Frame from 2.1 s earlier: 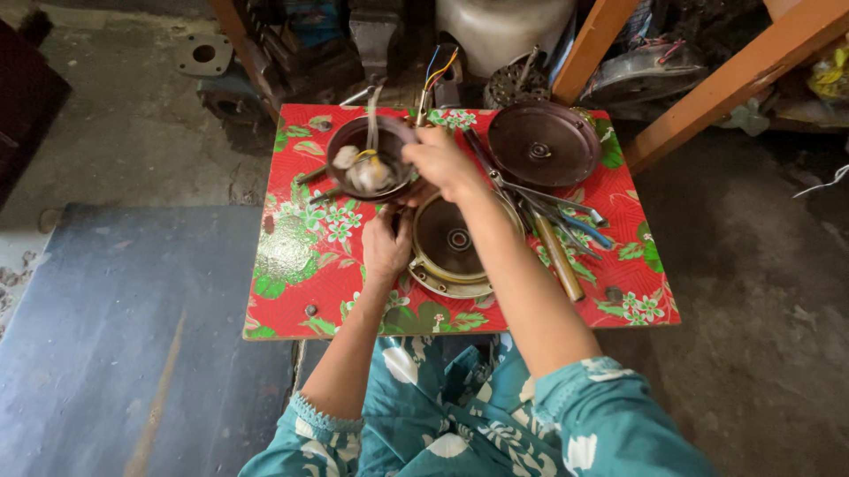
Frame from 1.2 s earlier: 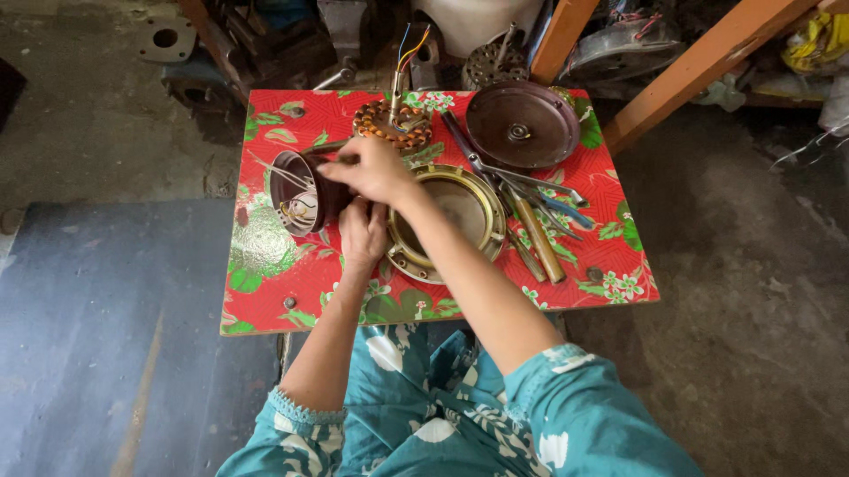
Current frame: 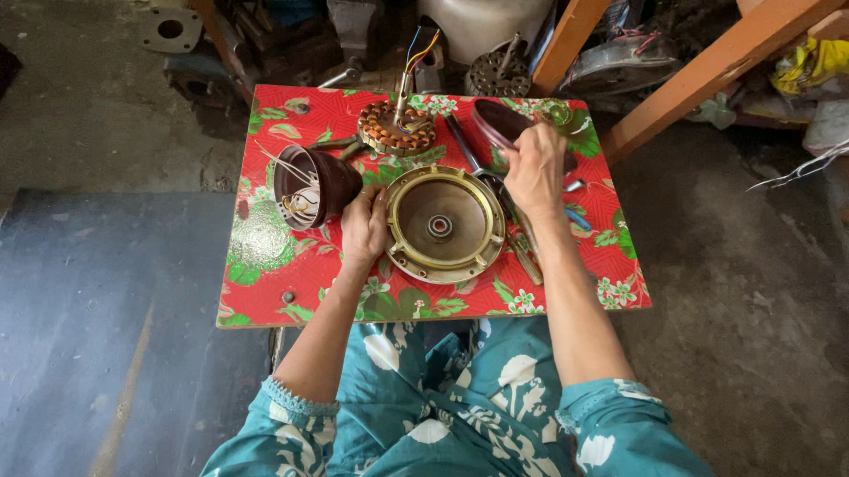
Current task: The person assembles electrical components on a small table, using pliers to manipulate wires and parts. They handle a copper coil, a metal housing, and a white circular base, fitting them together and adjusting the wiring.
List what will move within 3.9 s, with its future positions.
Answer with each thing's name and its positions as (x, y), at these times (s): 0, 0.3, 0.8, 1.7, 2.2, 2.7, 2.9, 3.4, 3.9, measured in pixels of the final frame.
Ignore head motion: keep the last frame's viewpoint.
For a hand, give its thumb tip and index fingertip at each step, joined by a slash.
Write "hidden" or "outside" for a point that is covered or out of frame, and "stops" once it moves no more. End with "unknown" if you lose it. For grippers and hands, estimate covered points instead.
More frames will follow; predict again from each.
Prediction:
maroon round motor cover: (517, 135) (503, 139) (472, 193) (458, 211) (456, 211) (448, 215) stops
right hand: (506, 146)/(517, 147) (522, 134)/(542, 134) (551, 172)/(542, 175) (514, 195)/(516, 185) (499, 187)/(517, 172) (490, 184)/(500, 175) (488, 182)/(500, 171) (486, 190)/(496, 180) (517, 202)/(507, 185)

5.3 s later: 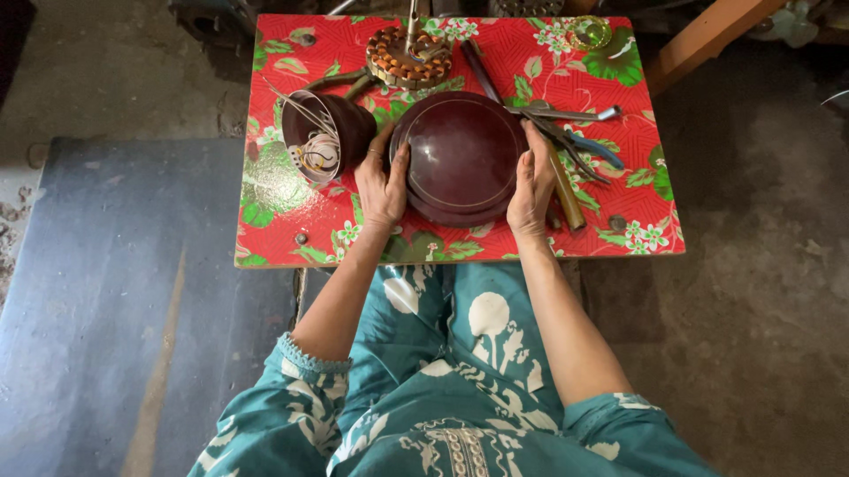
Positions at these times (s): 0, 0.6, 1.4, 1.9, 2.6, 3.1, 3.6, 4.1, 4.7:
maroon round motor cover: (459, 158) (458, 159) (461, 155) (458, 153) (455, 155) (457, 154) (457, 157) (479, 118) (489, 161)
white round motor housing with brass-colored inner ring: hidden hidden hidden hidden hidden hidden hidden (468, 100) (478, 144)
left hand: (403, 148)/(391, 125) (406, 148)/(393, 133) (400, 132)/(402, 138) (395, 136)/(396, 138) (405, 136)/(394, 129) (414, 139)/(393, 126) (435, 172)/(398, 139) (469, 169)/(423, 115) (467, 209)/(455, 118)
right hand: (529, 155)/(531, 122) (516, 151)/(523, 129) (527, 146)/(532, 133) (530, 150)/(537, 136) (525, 148)/(526, 137) (528, 145)/(527, 137) (500, 142)/(520, 124) (544, 104)/(543, 88) (586, 72)/(514, 105)

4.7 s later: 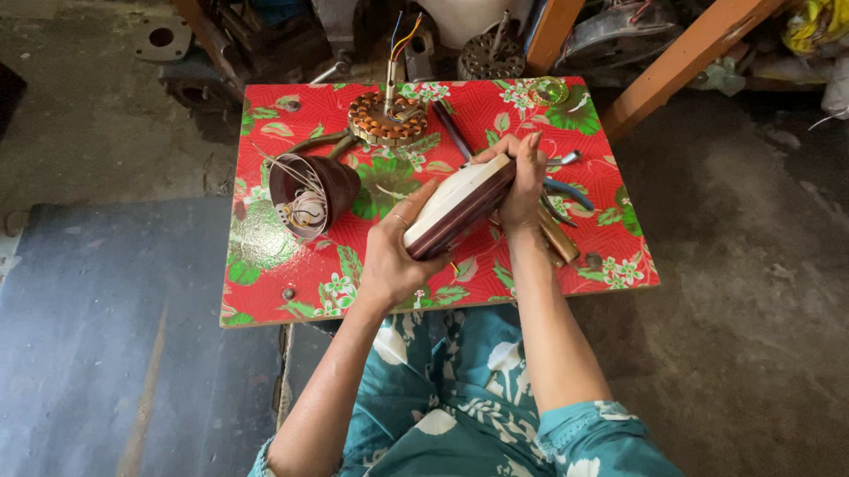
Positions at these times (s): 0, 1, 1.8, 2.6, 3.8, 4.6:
maroon round motor cover: (466, 215) (443, 237) hidden hidden hidden (451, 197)
white round motor housing with brass-colored inner ring: (455, 200) (443, 223) (445, 220) (442, 214) (443, 217) (470, 181)
left hand: (449, 259)/(433, 179) (421, 242)/(390, 204) (389, 193)/(394, 194) (371, 200)/(388, 192) (370, 197)/(390, 189) (452, 132)/(454, 111)
right hand: (543, 137)/(484, 165) (492, 187)/(496, 177) (485, 168)/(493, 174) (412, 212)/(455, 160) (432, 213)/(460, 167) (469, 183)/(468, 122)

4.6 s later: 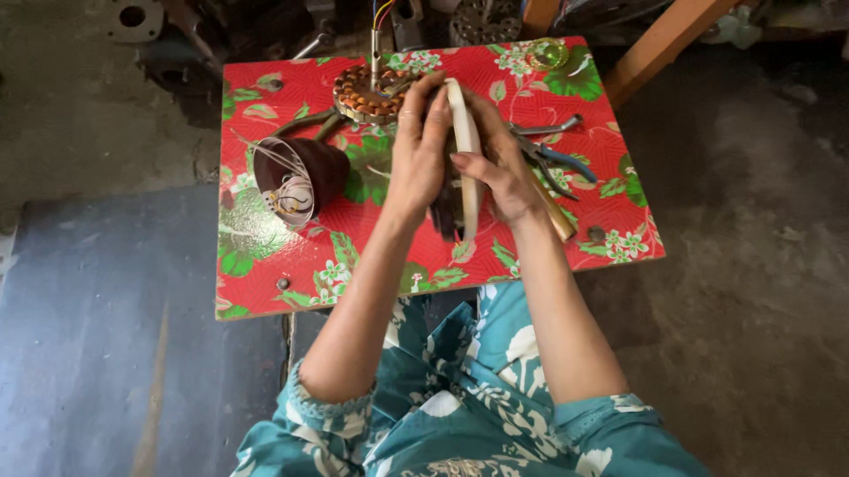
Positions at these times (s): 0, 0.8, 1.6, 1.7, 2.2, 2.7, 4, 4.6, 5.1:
maroon round motor cover: (443, 179) (429, 164) (396, 216) (406, 211) (430, 199) stops
white round motor housing with brass-colored inner ring: (464, 159) (476, 149) (512, 148) (521, 141) (530, 129) (488, 156) (538, 135) (560, 126) (493, 136)
left hand: (442, 104)/(444, 79) (405, 101)/(400, 72) (351, 213)/(349, 166) (354, 209)/(355, 169) (383, 197)/(360, 174) (456, 209)/(434, 174) (532, 282)/(518, 232) (459, 253)/(455, 228) (438, 208)/(441, 187)
right hand: (462, 163)/(460, 91) (495, 130)/(473, 89) (552, 96)/(546, 109) (564, 94)/(559, 103) (575, 84)/(570, 94) (547, 128)/(540, 122) (634, 127)/(614, 144) (638, 126)/(630, 109) (548, 111)/(542, 99)

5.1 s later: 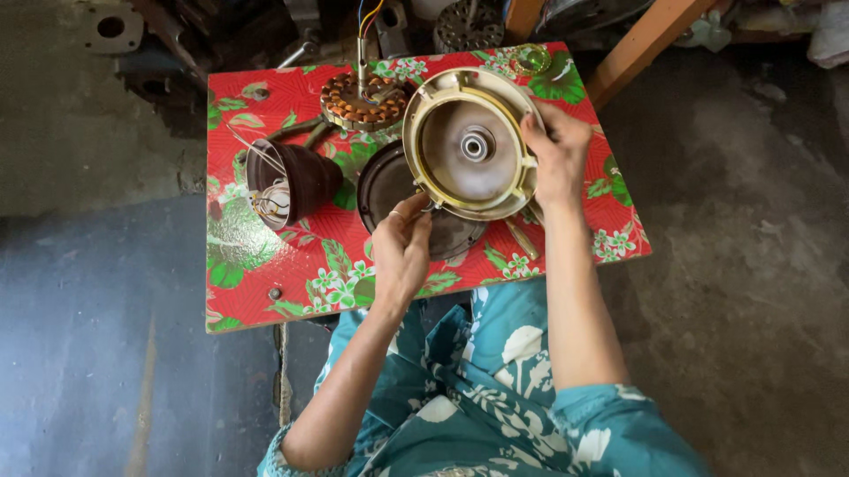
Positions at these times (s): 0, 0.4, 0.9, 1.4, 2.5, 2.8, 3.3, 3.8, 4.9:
white round motor housing with brass-colored inner ring: (475, 143) (461, 134) (451, 132) (450, 128) (397, 148) (410, 149) (423, 177) (434, 153) (433, 179)
left hand: (424, 215)/(426, 194) (422, 200)/(423, 183) (434, 176)/(431, 153) (471, 184)/(466, 157) (410, 130)/(401, 128) (371, 155)/(382, 145) (361, 155)/(372, 146) (345, 123)/(367, 109) (321, 119)/(387, 128)
right hand: (525, 119)/(520, 108) (492, 91)/(485, 86) (500, 84)/(490, 112) (508, 75)/(477, 83) (454, 135)/(439, 129) (465, 145)/(449, 145) (476, 158)/(478, 159) (486, 129)/(488, 127) (499, 165)/(494, 164)

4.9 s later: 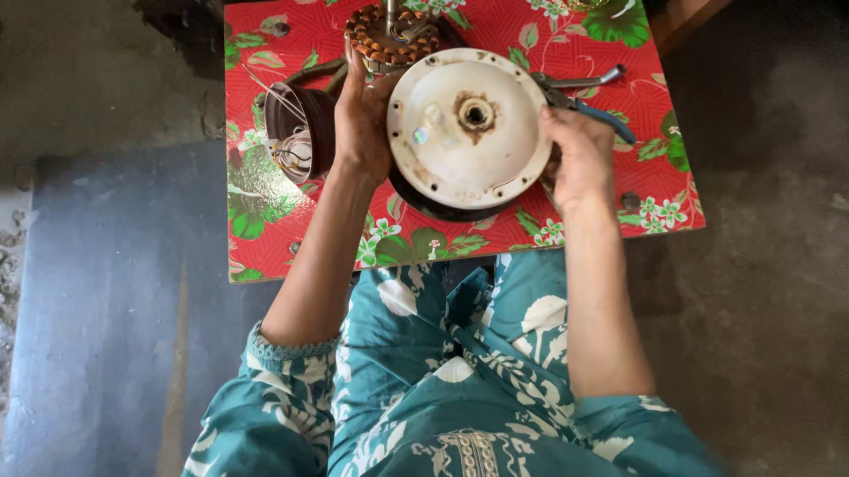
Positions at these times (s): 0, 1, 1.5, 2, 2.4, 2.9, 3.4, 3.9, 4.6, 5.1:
white round motor housing with brass-colored inner ring: (470, 129) (461, 144) (461, 139) (463, 135) (462, 138) (462, 140) (462, 141) (454, 133) (450, 125) (447, 120)
left hand: (347, 56)/(422, 68) (362, 108)/(392, 94) (371, 104)/(398, 86) (374, 118)/(384, 91) (383, 124)/(386, 98) (397, 129)/(387, 103) (414, 129)/(387, 100) (420, 122)/(380, 93) (421, 111)/(376, 82) (383, 113)/(364, 91)
right hand: (547, 113)/(541, 112) (512, 140)/(527, 116) (505, 141)/(527, 112) (504, 135)/(517, 100) (502, 132)/(525, 95) (502, 134)/(522, 102) (505, 132)/(520, 103) (521, 114)/(526, 95) (518, 108)/(522, 86) (527, 109)/(519, 89)

